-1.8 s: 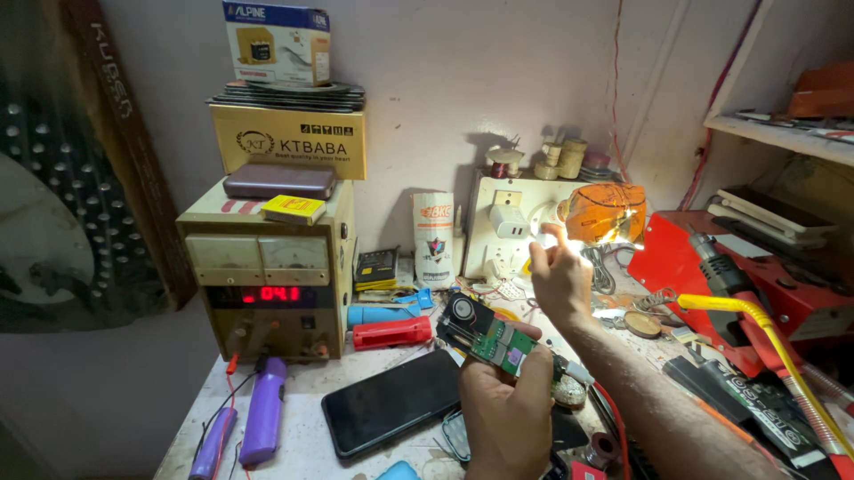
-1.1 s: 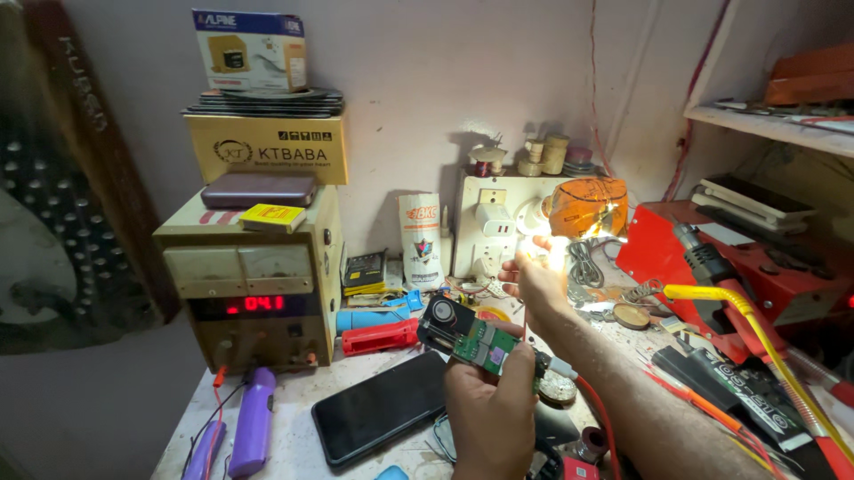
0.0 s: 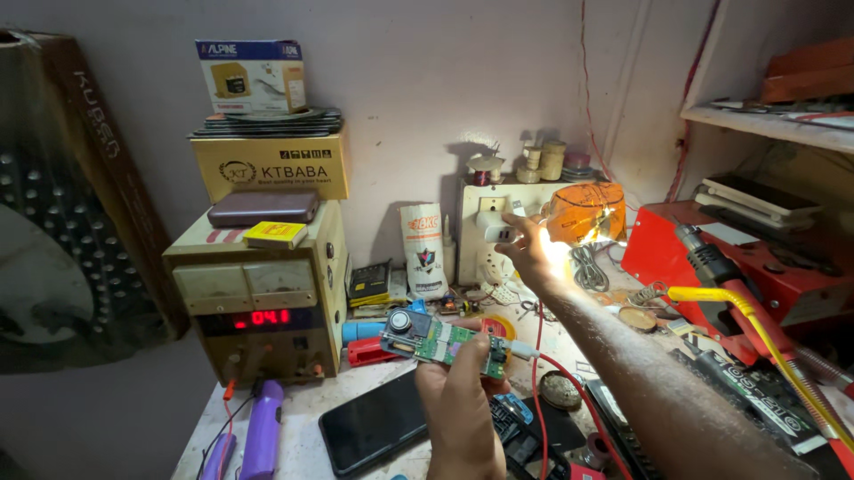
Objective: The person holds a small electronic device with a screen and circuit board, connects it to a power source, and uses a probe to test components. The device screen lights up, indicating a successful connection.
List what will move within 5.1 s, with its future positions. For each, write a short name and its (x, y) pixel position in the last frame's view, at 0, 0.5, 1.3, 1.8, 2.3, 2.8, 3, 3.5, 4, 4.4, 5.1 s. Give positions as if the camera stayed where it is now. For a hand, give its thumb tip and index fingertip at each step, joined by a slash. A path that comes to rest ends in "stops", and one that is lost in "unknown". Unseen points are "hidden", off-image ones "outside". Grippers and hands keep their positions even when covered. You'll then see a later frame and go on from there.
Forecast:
red USB cable: (582, 389) (550, 395) (552, 395) (564, 399) (560, 396) (562, 397) (566, 402) (563, 403) (571, 403) stops
left hand: (477, 338)/(475, 327) (471, 337)/(468, 329) (471, 336)/(469, 328) (481, 339)/(477, 331) (482, 339)/(478, 331) (483, 337)/(479, 332) (483, 339)/(481, 332) (485, 340)/(483, 334) (490, 340)/(491, 336) stops
right hand: (496, 250)/(507, 217) (501, 250)/(509, 216) (502, 245)/(502, 216) (499, 240)/(498, 216) (505, 248)/(506, 220) (506, 256)/(512, 221) (520, 259)/(527, 232) (516, 236)/(509, 214) (511, 229)/(503, 212) (527, 244)/(522, 231) (521, 252)/(519, 249)

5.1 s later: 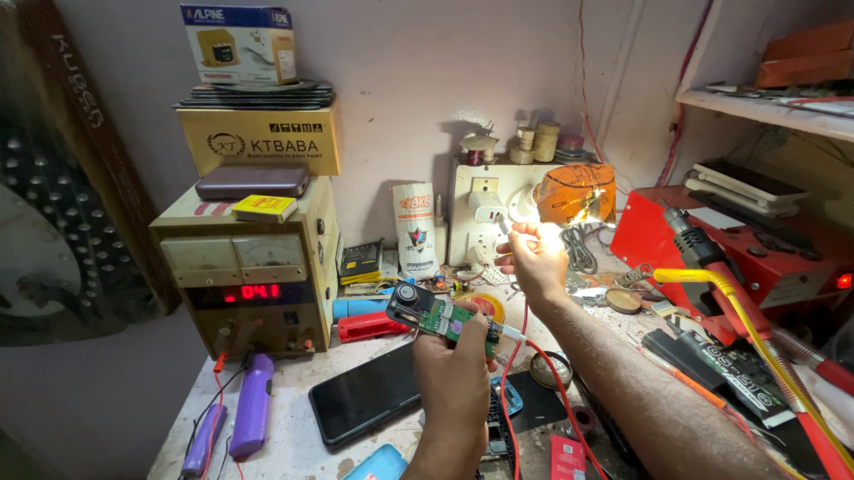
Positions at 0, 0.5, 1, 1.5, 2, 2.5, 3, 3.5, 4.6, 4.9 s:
right hand: (512, 231)/(511, 229) (502, 222)/(502, 230) (502, 217)/(504, 227) (501, 206)/(479, 200) (502, 200)/(479, 208) (497, 183)/(472, 201) (495, 183)/(471, 197) (493, 197)/(474, 201) (515, 198)/(502, 215) (497, 203)/(487, 214)

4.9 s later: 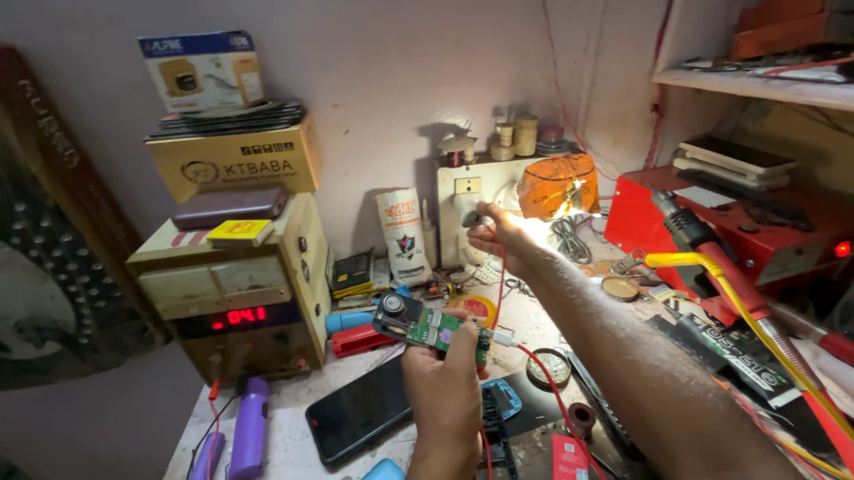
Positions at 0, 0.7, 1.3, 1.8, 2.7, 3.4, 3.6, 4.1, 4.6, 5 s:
small phone circuit board with screen: (427, 327) (428, 327) (429, 325) (431, 325) (429, 323) (429, 326) (429, 326) (429, 327) (451, 324) (489, 332)
red USB cable: (550, 380) (557, 380) (559, 385) (551, 385) (548, 382) (547, 385) (556, 383) (555, 384) (585, 416) (624, 479)
left hand: (470, 322)/(468, 316) (470, 323)/(470, 316) (474, 324)/(472, 314) (476, 326)/(474, 319) (474, 325)/(472, 316) (473, 322)/(471, 316) (473, 323)/(471, 314) (472, 324)/(472, 317) (494, 328)/(495, 321) (528, 346)/(532, 331)
right hand: (481, 204)/(472, 216) (481, 223)/(475, 219) (471, 196)/(479, 207) (472, 192)/(474, 205) (481, 197)/(474, 209) (483, 196)/(489, 213) (498, 209)/(501, 220) (507, 214)/(507, 206) (536, 293)/(533, 297) (646, 448)/(647, 429)

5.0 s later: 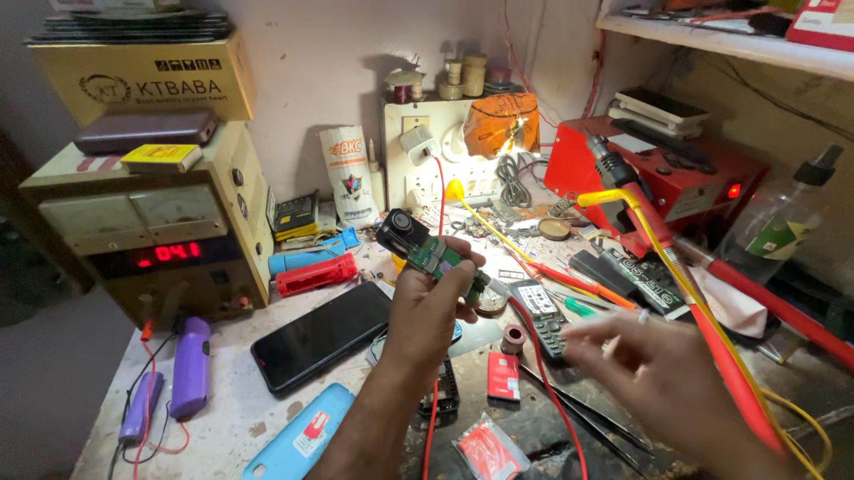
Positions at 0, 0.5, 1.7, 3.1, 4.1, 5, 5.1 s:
small phone circuit board with screen: (430, 256) (446, 269) (449, 284) (442, 280) (433, 276) (445, 263) (453, 265)
red USB cable: (544, 375) (550, 385) (547, 414) (531, 413) (527, 407) (514, 415) (520, 414)
red phone battery: (488, 452) (487, 464) (522, 289) (515, 299) (521, 300) (564, 290) (561, 280)
clear plastic battery sleeve: (491, 449) (487, 465) (531, 290) (554, 304) hidden hidden hidden
left hand: (466, 267)/(470, 254) (475, 290)/(488, 273) (504, 281)/(513, 274) (495, 282)/(492, 284) (488, 286)/(484, 288) (433, 258)/(464, 256) (432, 262)/(475, 254)
right hand: (565, 351)/(567, 337) (523, 461)/(482, 420) (527, 314)/(536, 304) (567, 302)/(583, 273) (550, 312)/(535, 298) (583, 283)/(563, 273) (576, 279)/(563, 261)

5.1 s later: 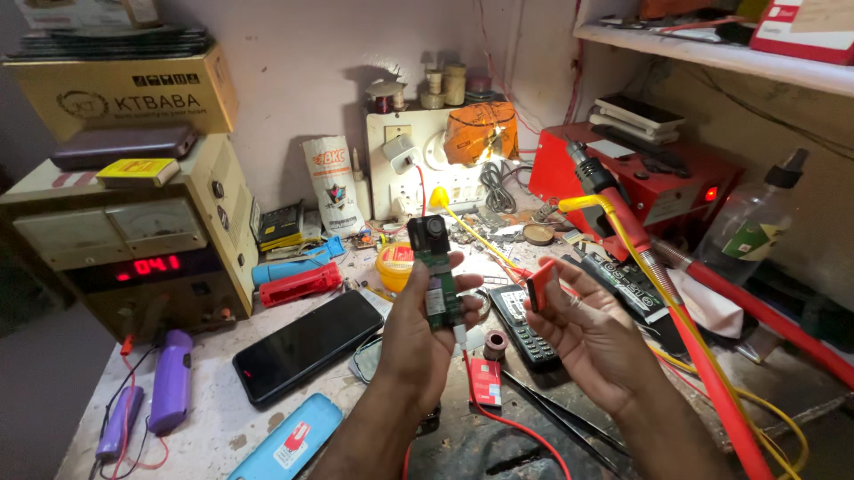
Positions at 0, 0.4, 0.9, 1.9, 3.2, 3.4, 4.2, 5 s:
small phone circuit board with screen: (436, 272) (463, 271) (468, 273) (472, 274) (454, 270) (459, 280) (463, 291) (463, 288)
red USB cable: (503, 420) (500, 424) (504, 438) (503, 430) (485, 429) (486, 425) (501, 414) (502, 408)
red phone battery: (540, 285) (509, 275) (475, 280) (480, 279) (469, 278) hidden hidden hidden
left hand: (415, 269)/(458, 262) (446, 266)/(482, 271) (449, 273)/(486, 272) (455, 276)/(495, 271) (469, 295)/(457, 263) (470, 296)/(456, 277) (476, 302)/(463, 285) (472, 301)/(459, 285)
right hand: (557, 285)/(545, 267) (524, 263)/(515, 241) (475, 270)/(468, 253) (484, 270)/(476, 257) (465, 329)/(467, 296) (471, 315)/(461, 301) (482, 319)/(467, 308) (485, 320)/(475, 299)

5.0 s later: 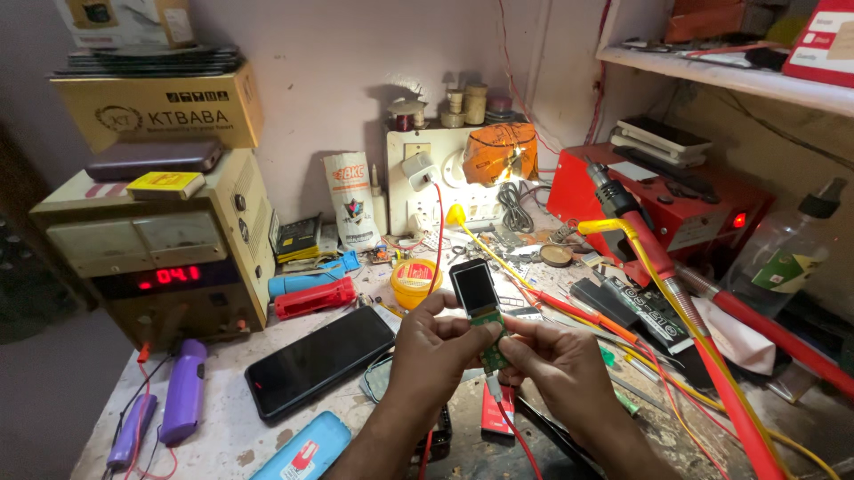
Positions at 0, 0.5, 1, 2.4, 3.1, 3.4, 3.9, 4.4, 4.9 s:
red USB cable: (522, 441) (523, 451) (527, 449) (538, 449) stops
black tweezers: (548, 431) (548, 431) (615, 398) (570, 317) (574, 317) stops
right hand: (505, 346)/(496, 323) (533, 339)/(520, 324) (616, 424)/(622, 413) (560, 323)/(570, 316) stops

